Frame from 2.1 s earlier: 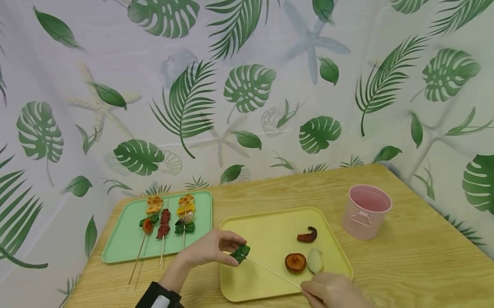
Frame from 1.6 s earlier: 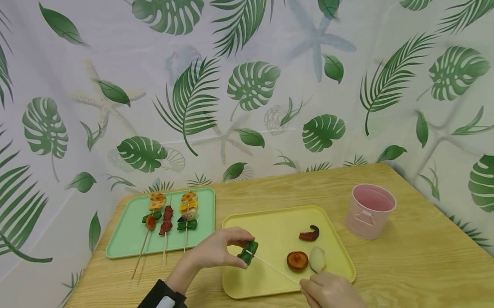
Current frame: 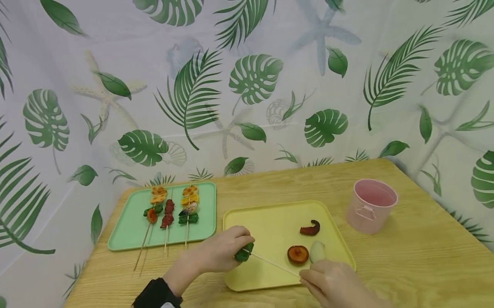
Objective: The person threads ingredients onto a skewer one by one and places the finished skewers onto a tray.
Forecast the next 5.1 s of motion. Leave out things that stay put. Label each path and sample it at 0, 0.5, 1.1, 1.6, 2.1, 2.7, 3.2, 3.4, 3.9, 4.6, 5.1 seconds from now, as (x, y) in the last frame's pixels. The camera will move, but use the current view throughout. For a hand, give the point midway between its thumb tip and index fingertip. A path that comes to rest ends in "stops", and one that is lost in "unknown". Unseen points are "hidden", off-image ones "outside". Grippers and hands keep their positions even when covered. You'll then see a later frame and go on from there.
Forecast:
wooden skewer stick: (283, 268) (287, 271) (290, 266) (287, 271) (259, 256) (325, 251) (369, 223) (356, 231) (339, 236) (291, 250) (290, 251)
green pepper piece: (245, 252) (248, 256) (244, 253) (253, 258) (273, 267) (323, 252) (388, 249) (376, 255) (360, 260) (312, 269) (311, 270)
brown mushroom cap: (298, 255) (298, 255) (298, 255) (298, 255) (298, 255) (298, 255) (299, 255) (300, 256) (279, 233) (248, 219) (249, 220)
left hand: (257, 242) (258, 248) (258, 247) (266, 252) (283, 261) (288, 236) (304, 246) (305, 250) (287, 229) (258, 215) (259, 217)
right hand: (304, 269) (310, 272) (329, 274) (305, 273) (287, 265) (333, 252) (392, 250) (382, 256) (366, 261) (323, 268) (320, 268)

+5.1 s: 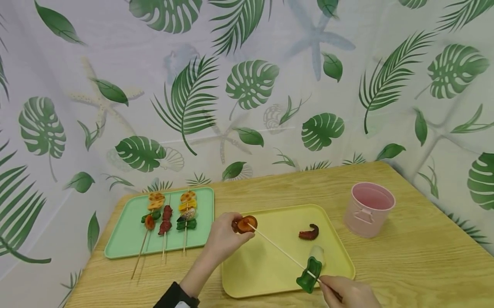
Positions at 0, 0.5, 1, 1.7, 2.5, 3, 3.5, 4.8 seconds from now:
wooden skewer stick: (289, 256) (284, 257) (283, 256) (279, 256) (276, 250) (271, 230) (272, 230) (281, 234)
green pepper piece: (310, 275) (304, 276) (301, 276) (297, 276) (293, 272) (284, 248) (285, 248) (293, 250)
brown mushroom cap: (247, 224) (249, 223) (247, 222) (245, 223) (260, 228) (270, 232) (271, 232) (278, 233)
right hand: (319, 273) (314, 278) (311, 276) (305, 275) (298, 268) (294, 252) (295, 252) (304, 255)

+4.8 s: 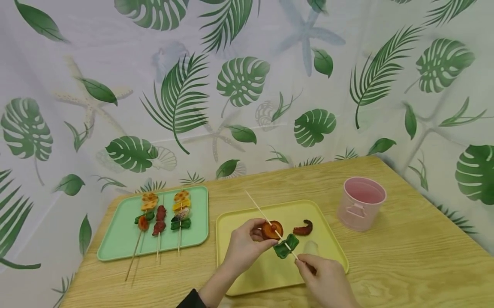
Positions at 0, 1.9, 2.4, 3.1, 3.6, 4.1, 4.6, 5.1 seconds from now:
wooden skewer stick: (275, 230) (297, 246) (289, 246) (295, 251) (293, 255) (291, 258) (285, 255) (282, 255)
green pepper piece: (286, 246) (317, 271) (307, 270) (313, 269) (309, 272) (306, 275) (299, 272) (296, 270)
brown mushroom cap: (272, 230) (299, 250) (290, 249) (295, 251) (292, 253) (289, 255) (282, 253) (278, 253)
dark red octopus tentacle: (303, 229) (255, 201) (249, 200) (251, 206) (249, 213) (247, 214) (242, 213) (239, 215)
left hand: (279, 224) (263, 200) (257, 198) (260, 207) (259, 212) (256, 215) (251, 215) (248, 217)
right hand: (297, 251) (331, 276) (321, 276) (329, 277) (326, 279) (323, 282) (313, 276) (311, 276)

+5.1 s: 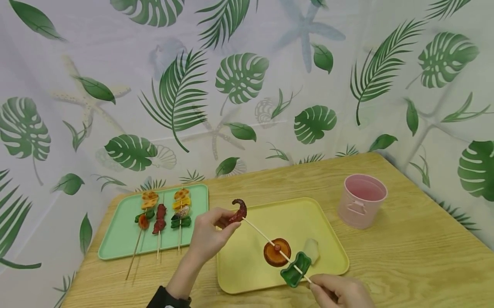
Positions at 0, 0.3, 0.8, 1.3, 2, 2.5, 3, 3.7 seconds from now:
wooden skewer stick: (282, 253) (280, 255) (278, 244) (270, 238) (266, 229) (268, 232) (268, 233) (277, 228)
green pepper piece: (296, 269) (294, 270) (293, 259) (285, 255) (282, 245) (283, 247) (282, 250) (291, 243)
brown mushroom cap: (277, 252) (275, 253) (274, 243) (267, 244) (265, 235) (266, 238) (267, 239) (276, 234)
dark red octopus tentacle: (239, 213) (237, 213) (234, 207) (258, 224) (256, 216) (254, 215) (254, 215) (262, 213)
left hand: (248, 215) (246, 216) (244, 210) (261, 226) (261, 218) (261, 217) (261, 217) (269, 215)
right hand: (311, 274) (309, 275) (309, 260) (298, 259) (294, 248) (295, 251) (295, 253) (305, 247)

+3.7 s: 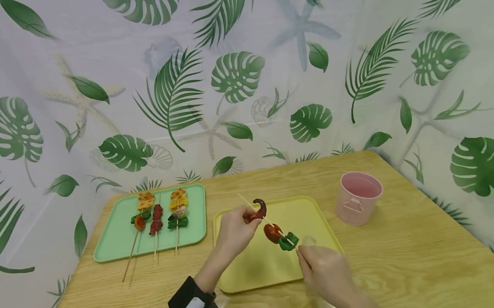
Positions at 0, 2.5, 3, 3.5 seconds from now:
wooden skewer stick: (274, 227) hidden hidden (263, 253)
green pepper piece: (289, 241) hidden hidden (285, 273)
brown mushroom cap: (273, 233) hidden hidden (270, 260)
dark red octopus tentacle: (259, 211) hidden hidden (250, 238)
pale onion wedge: (309, 242) (214, 217) (220, 217) (219, 221)
left hand: (266, 213) (225, 213) (229, 214) (229, 215)

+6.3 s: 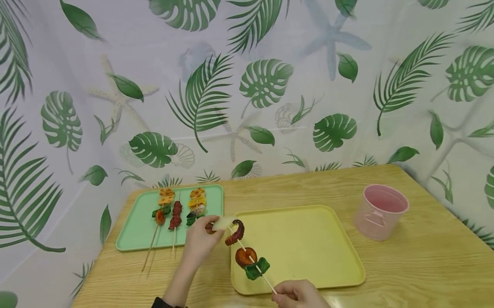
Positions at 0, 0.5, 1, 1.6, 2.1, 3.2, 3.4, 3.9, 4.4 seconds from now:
wooden skewer stick: (251, 258) (210, 230) (180, 230) (133, 220) (136, 226) stops
green pepper piece: (257, 269) (211, 232) (180, 233) (132, 221) (135, 227) stops
brown mushroom cap: (246, 258) (206, 222) (177, 222) (133, 212) (137, 219) stops
dark red octopus tentacle: (236, 234) (204, 203) (176, 201) (140, 195) (144, 204) stops
pale onion wedge: (223, 223) (195, 193) (169, 190) (136, 186) (141, 197) stops
left hand: (231, 218) (218, 233) (199, 233) (153, 226) (148, 232) (167, 238) (167, 239) (165, 240) (163, 243)
right hand: (276, 285) (224, 250) (190, 250) (204, 243) (203, 240) (214, 233) (214, 236) (193, 245) (181, 241)

